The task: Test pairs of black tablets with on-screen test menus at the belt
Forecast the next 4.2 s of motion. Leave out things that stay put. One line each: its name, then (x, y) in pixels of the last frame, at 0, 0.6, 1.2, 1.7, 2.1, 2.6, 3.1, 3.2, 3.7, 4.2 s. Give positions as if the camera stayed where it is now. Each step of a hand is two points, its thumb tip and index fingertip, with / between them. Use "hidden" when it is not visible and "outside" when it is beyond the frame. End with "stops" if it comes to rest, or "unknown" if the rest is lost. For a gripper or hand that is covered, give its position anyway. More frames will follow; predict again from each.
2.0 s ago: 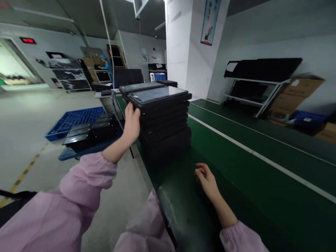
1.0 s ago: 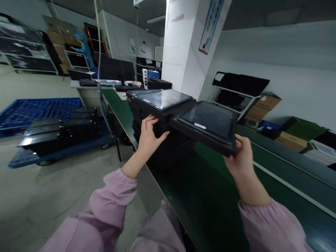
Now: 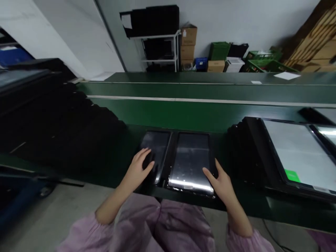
black tray holding two tablets: (172, 161) (167, 165) (170, 161) (166, 157) stops
left hand: (152, 158)/(150, 150) (170, 137)/(166, 130) (148, 134)/(147, 129) (127, 149)/(132, 142) (130, 149)/(134, 140) (136, 138)/(133, 133) (123, 167)/(125, 151) (125, 177)/(124, 152) (129, 178)/(125, 149) (131, 169)/(127, 145)
right hand: (202, 164)/(207, 156) (202, 149)/(206, 141) (206, 148)/(208, 143) (203, 162)/(206, 154) (200, 155)/(204, 152) (186, 163)/(183, 165) (200, 155)/(201, 150) (199, 155)/(201, 150) (197, 154)/(200, 149) (185, 168)/(179, 169)

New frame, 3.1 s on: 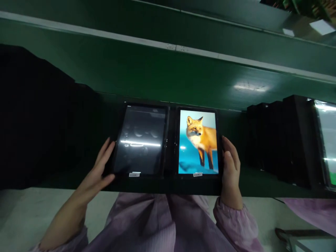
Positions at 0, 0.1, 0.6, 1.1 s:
left hand: (117, 169)/(112, 141) (122, 178)/(110, 143) (128, 177)/(110, 139) (129, 168)/(113, 133)
right hand: (226, 149)/(222, 138) (225, 150)/(223, 138) (223, 149)/(222, 138) (208, 168)/(198, 168)

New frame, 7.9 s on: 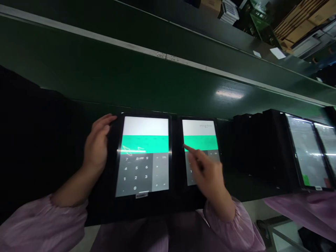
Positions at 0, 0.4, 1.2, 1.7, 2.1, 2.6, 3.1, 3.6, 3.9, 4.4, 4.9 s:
right hand: (189, 152)/(181, 149) (158, 151)/(154, 146) (149, 165)/(141, 158) (162, 153)/(159, 162) (169, 152)/(162, 154) (208, 140)/(204, 148) (226, 152)/(226, 151) (196, 179)/(197, 189) (193, 174)/(191, 184) (202, 164)/(202, 176) (199, 142)/(191, 135)

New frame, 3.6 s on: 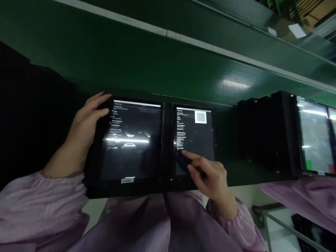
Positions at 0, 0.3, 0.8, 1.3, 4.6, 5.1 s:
left hand: (110, 108)/(110, 94) (108, 109)/(109, 95) (114, 114)/(112, 94) (110, 106)/(110, 95) unknown
right hand: (192, 159)/(194, 169) (190, 154)/(188, 164) (200, 145)/(200, 158) (198, 123)/(191, 117) unknown

